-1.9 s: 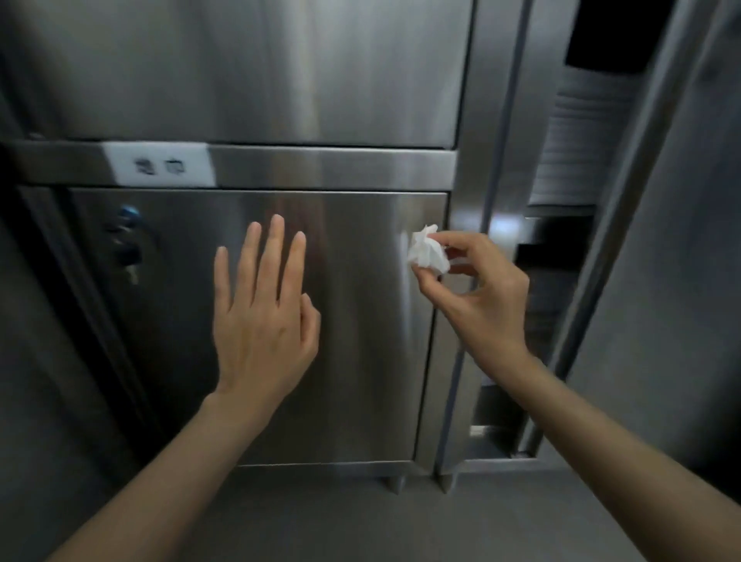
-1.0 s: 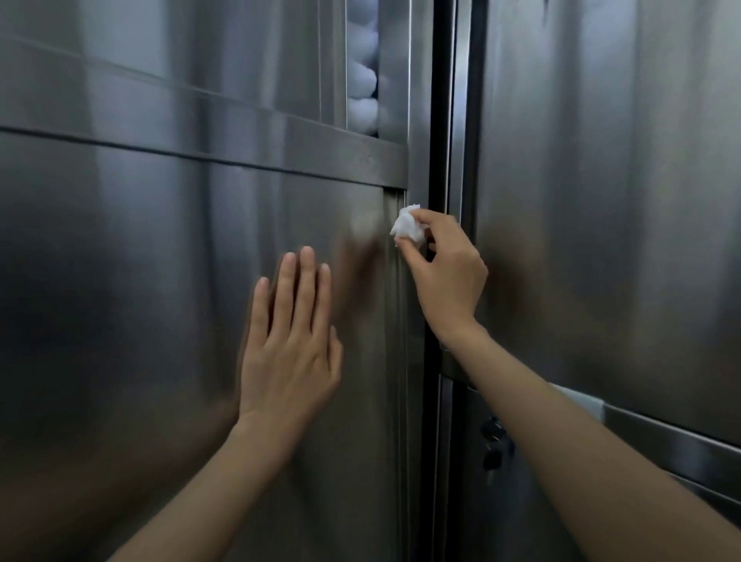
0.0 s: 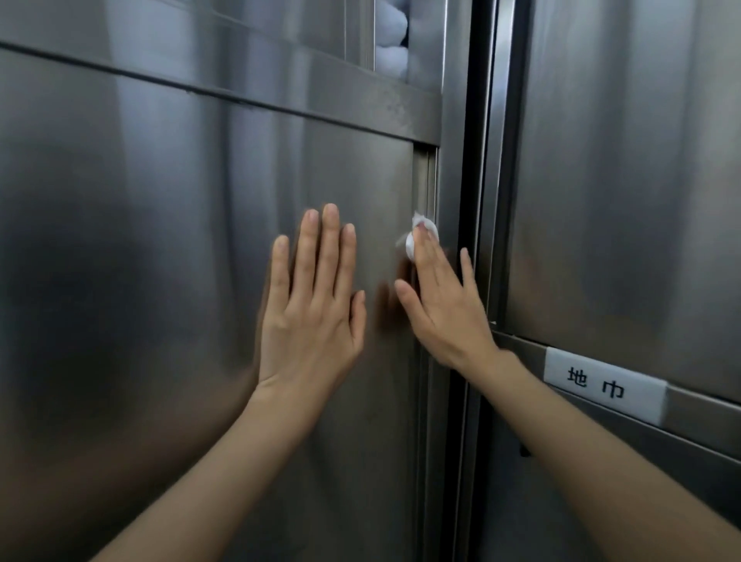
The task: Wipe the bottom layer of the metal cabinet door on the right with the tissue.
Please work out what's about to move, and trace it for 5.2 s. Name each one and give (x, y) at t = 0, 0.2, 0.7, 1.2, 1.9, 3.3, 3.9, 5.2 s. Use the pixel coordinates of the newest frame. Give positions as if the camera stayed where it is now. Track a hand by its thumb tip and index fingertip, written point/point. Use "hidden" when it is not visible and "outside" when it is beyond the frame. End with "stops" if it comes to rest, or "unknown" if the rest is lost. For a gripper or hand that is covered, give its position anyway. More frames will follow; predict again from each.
crumpled white tissue: (420, 236) (422, 180) (420, 195) (423, 255) (422, 232) (421, 362) (413, 472) (409, 495)
left hand: (358, 282)/(343, 215) (359, 283)/(342, 216) (360, 280)/(342, 214) (362, 283)/(343, 216) (359, 285)/(341, 220) (357, 471)/(348, 422) stops
right hand: (401, 277)/(420, 225) (398, 218)/(421, 169) (393, 241)/(419, 189) (402, 301)/(416, 251) (396, 274)/(418, 227) (402, 413)/(417, 363) (395, 529)/(411, 471) (389, 553)/(409, 496)

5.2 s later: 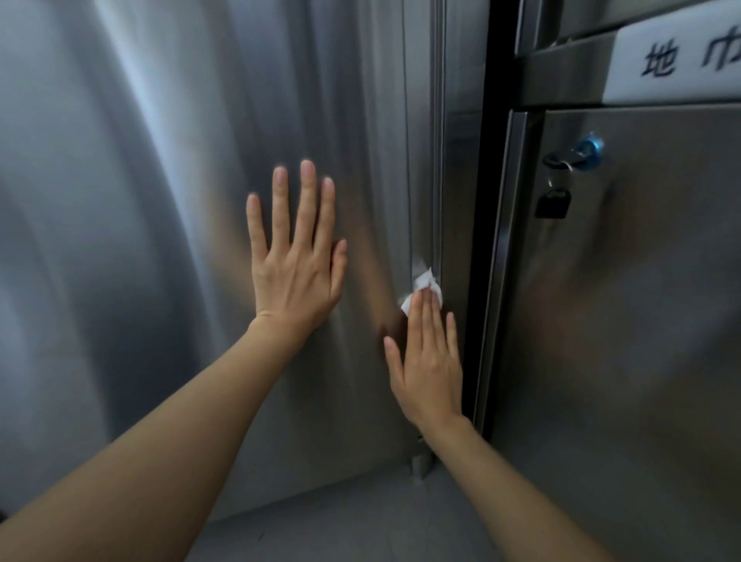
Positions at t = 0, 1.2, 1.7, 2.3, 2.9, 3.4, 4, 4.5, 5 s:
crumpled white tissue: (421, 291) (423, 385) (423, 401) (425, 432) (423, 359) (424, 303) (421, 308) (431, 303) (220, 123)
left hand: (341, 232)/(321, 172) (367, 372)/(358, 336) (366, 371)/(358, 337) (367, 372)/(357, 337) (367, 371)/(357, 334) (364, 380)/(359, 338) (329, 337)/(319, 288) (329, 348)/(320, 290) (107, 179)/(57, 93)
right hand: (392, 334)/(423, 293) (399, 420)/(423, 381) (396, 435)/(422, 397) (397, 471)/(422, 430) (400, 396)/(424, 357) (425, 317)/(427, 291) (430, 319)/(426, 289) (438, 318)/(440, 297) (242, 163)/(239, 99)

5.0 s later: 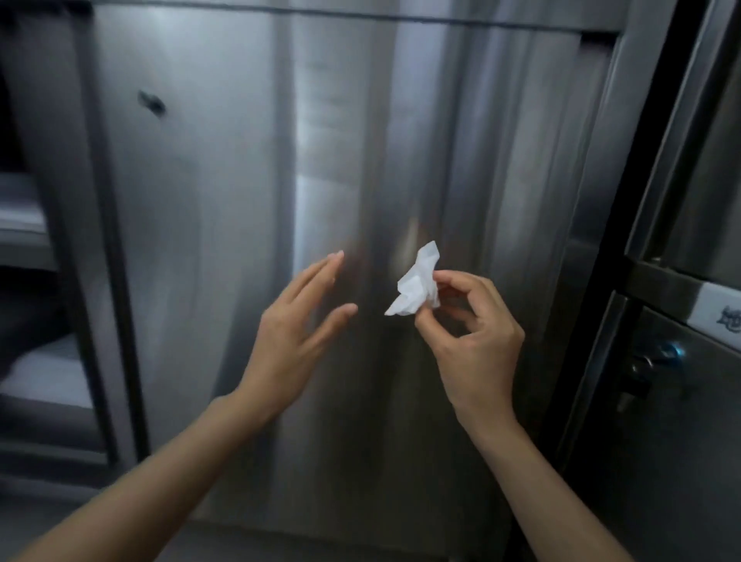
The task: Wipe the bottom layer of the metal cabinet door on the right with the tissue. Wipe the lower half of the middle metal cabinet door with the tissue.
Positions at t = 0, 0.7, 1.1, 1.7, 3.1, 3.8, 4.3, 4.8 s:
crumpled white tissue: (416, 284) outside (73, 26) (101, 27) (116, 132) (127, 192) (121, 186) (142, 267)
left hand: (355, 304)/(344, 254) outside (65, 40)/(75, 31) (134, 89)/(110, 36) (146, 191)/(118, 134) (151, 246)/(129, 193) (143, 242)/(126, 193) (156, 312)/(145, 270)
right hand: (419, 305)/(431, 276) (43, 28)/outside (154, 116)/(157, 75) (157, 120)/(152, 69) (161, 123)/(153, 69) (158, 122)/(155, 67) (174, 315)/(174, 272) (188, 316)/(189, 280)

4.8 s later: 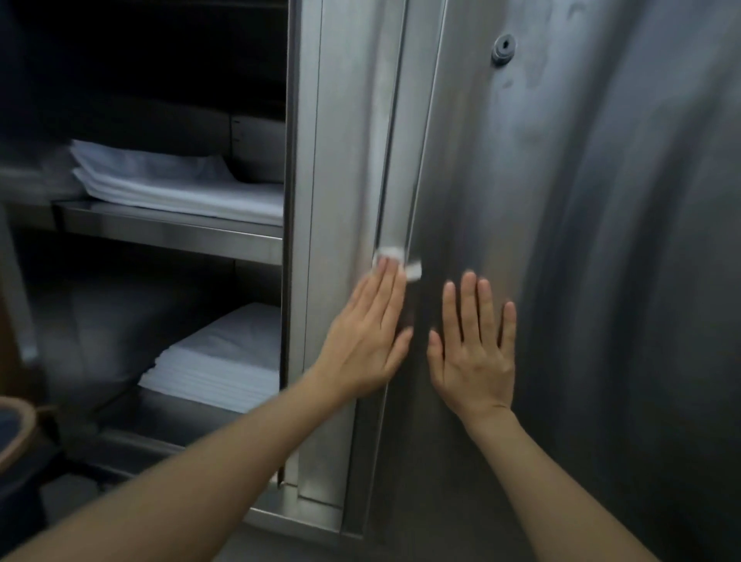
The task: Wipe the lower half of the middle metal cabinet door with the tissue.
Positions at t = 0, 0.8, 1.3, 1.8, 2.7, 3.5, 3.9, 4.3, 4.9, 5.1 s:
crumpled white tissue: (396, 262) (399, 224) (395, 245) (382, 349) (384, 332) (368, 441) (376, 394) (367, 457) (372, 409) (371, 422)
left hand: (412, 320)/(397, 266) (414, 285)/(392, 234) (412, 306)/(390, 254) (392, 403)/(385, 355) (393, 380)/(377, 333) (380, 484)/(371, 441) (391, 440)/(374, 396) (387, 496)/(365, 450) (394, 452)/(370, 407) (393, 468)/(374, 422)
right hand: (437, 326)/(456, 281) (437, 324)/(458, 281) (437, 324)/(458, 282) (449, 340)/(472, 297) (431, 429)/(448, 394) stops

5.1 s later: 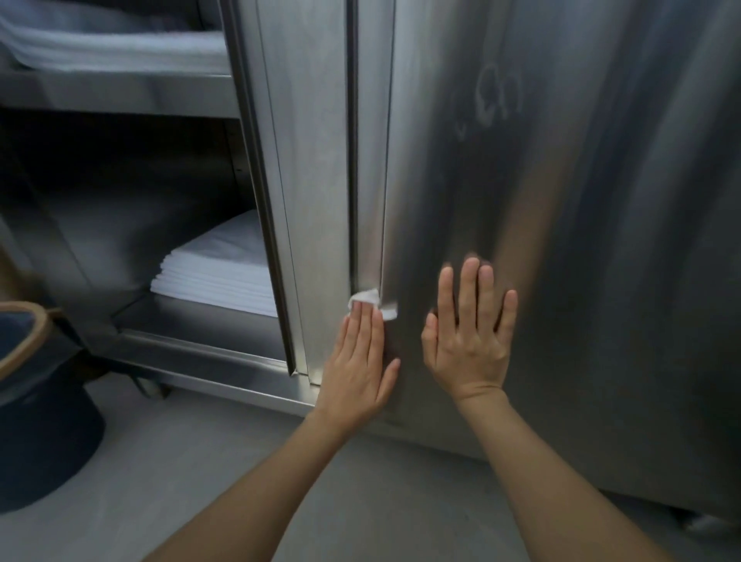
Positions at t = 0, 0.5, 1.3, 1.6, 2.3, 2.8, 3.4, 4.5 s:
crumpled white tissue: (370, 304) (378, 212) (323, 169) outside outside outside outside outside
left hand: (397, 351)/(373, 303) (351, 240)/(378, 208) (344, 179)/(327, 145) outside outside outside outside outside
right hand: (434, 310)/(455, 267) (434, 311)/(452, 266) (443, 311)/(455, 266) (351, 57)/outside outside outside outside outside

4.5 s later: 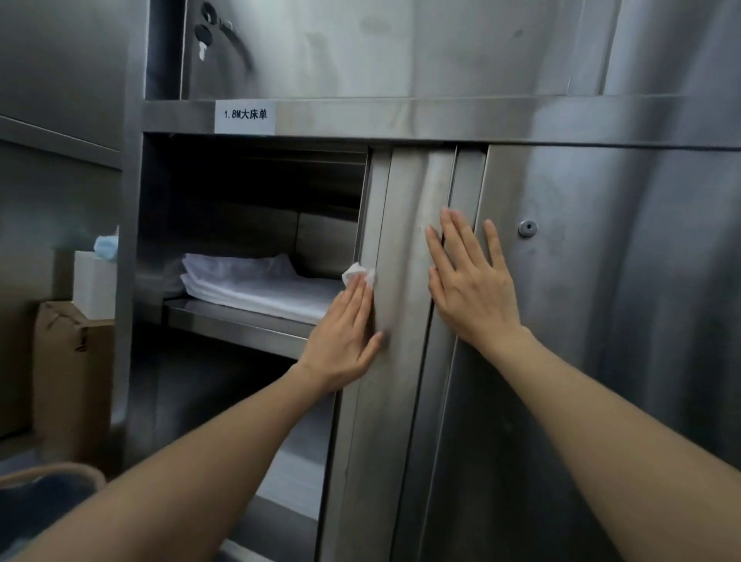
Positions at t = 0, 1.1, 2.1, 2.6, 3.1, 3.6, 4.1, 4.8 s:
crumpled white tissue: (359, 276) (354, 314) (339, 420) (336, 442) (334, 454) (334, 463) (333, 488) (334, 478)
left hand: (384, 329)/(367, 279) (365, 360)/(358, 318) (356, 469)/(346, 421) (362, 493)/(343, 444) (360, 501)/(340, 457) (355, 516)/(340, 468) (342, 542)/(338, 490) (352, 527)/(338, 482)
right hand: (433, 267)/(435, 223) (408, 430)/(403, 388) (406, 428)/(401, 387) (407, 427)/(401, 387) (407, 428)/(400, 389) (376, 533)/(364, 490) (380, 522)/(370, 485) (380, 523)/(370, 484)

